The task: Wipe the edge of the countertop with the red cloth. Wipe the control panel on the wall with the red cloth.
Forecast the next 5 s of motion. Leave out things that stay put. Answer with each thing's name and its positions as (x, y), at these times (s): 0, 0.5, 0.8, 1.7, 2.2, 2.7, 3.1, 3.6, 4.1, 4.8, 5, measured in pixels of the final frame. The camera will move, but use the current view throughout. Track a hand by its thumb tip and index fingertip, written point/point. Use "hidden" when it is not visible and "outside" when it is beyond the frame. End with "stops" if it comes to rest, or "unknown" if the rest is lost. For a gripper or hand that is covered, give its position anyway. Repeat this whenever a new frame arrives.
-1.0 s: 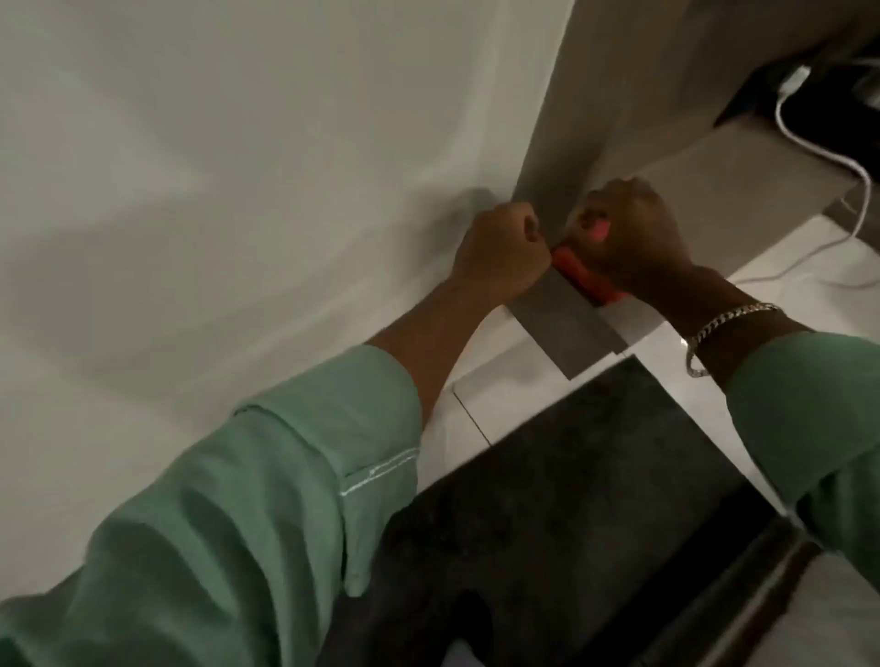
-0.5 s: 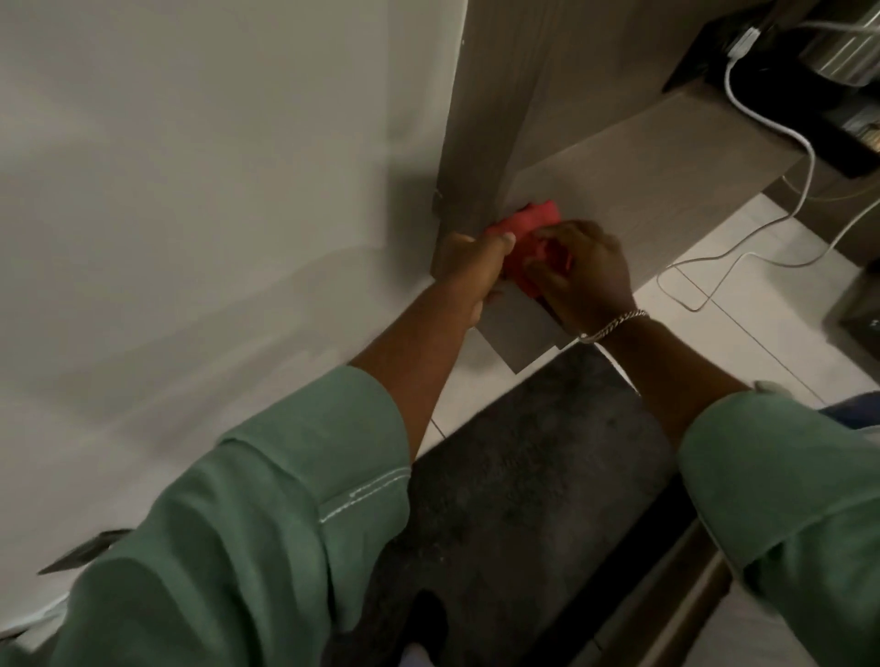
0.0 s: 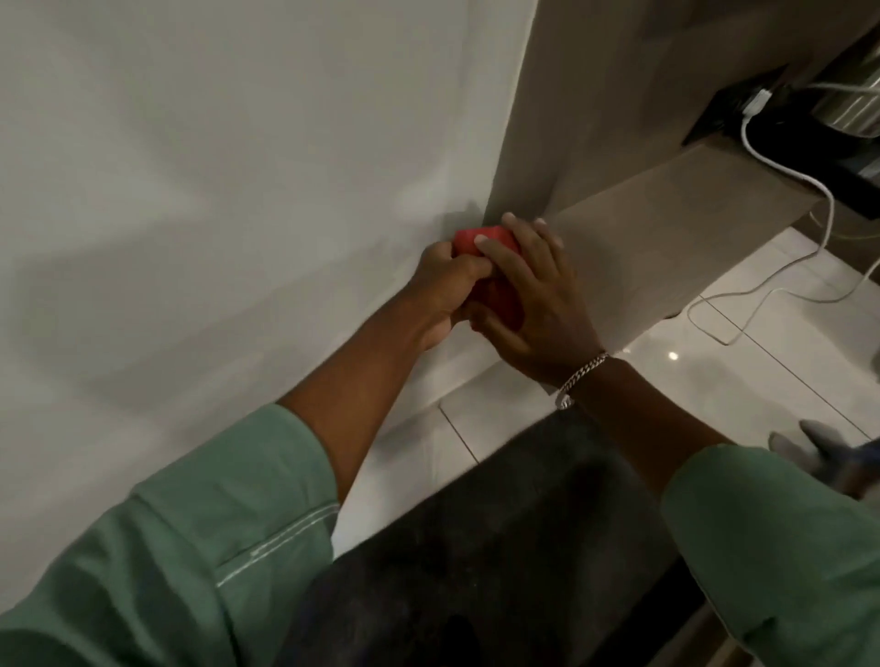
red cloth: (491, 272) outside hidden hidden hidden hidden hidden hidden hidden hidden hidden

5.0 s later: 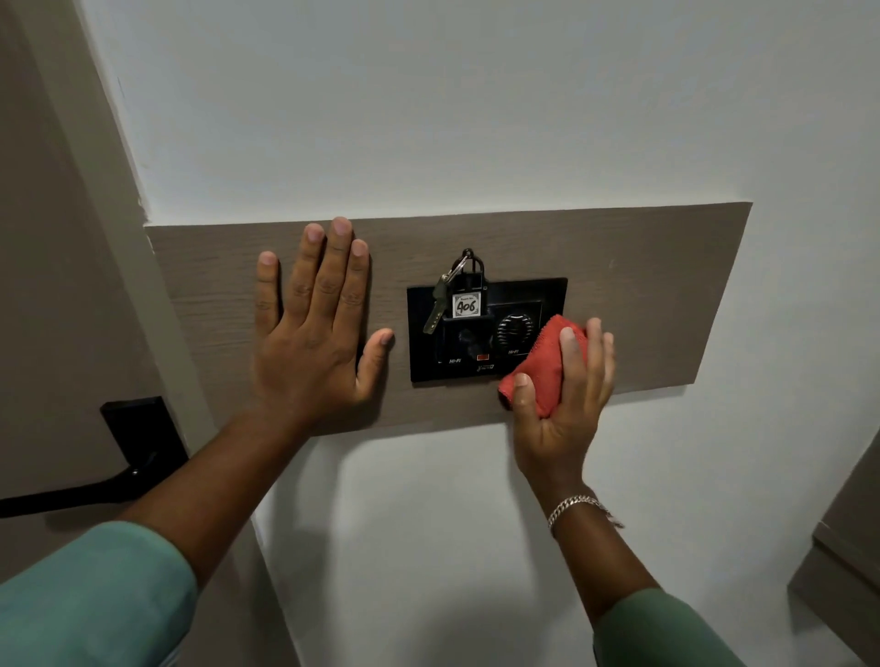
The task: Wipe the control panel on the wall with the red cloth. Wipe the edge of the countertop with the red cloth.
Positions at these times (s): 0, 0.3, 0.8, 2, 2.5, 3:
red cloth: (546, 364) (495, 336) (472, 352) (568, 384) (713, 450) outside
left hand: (383, 319)/(350, 235) (384, 320)/(351, 235) (382, 321)/(350, 237) (598, 382)/(576, 357) (720, 441)/(710, 425) outside
right hand: (528, 371)/(570, 328) (466, 346)/(511, 286) (434, 367)/(472, 307) (560, 412)/(570, 316) (729, 455)/(737, 428) outside

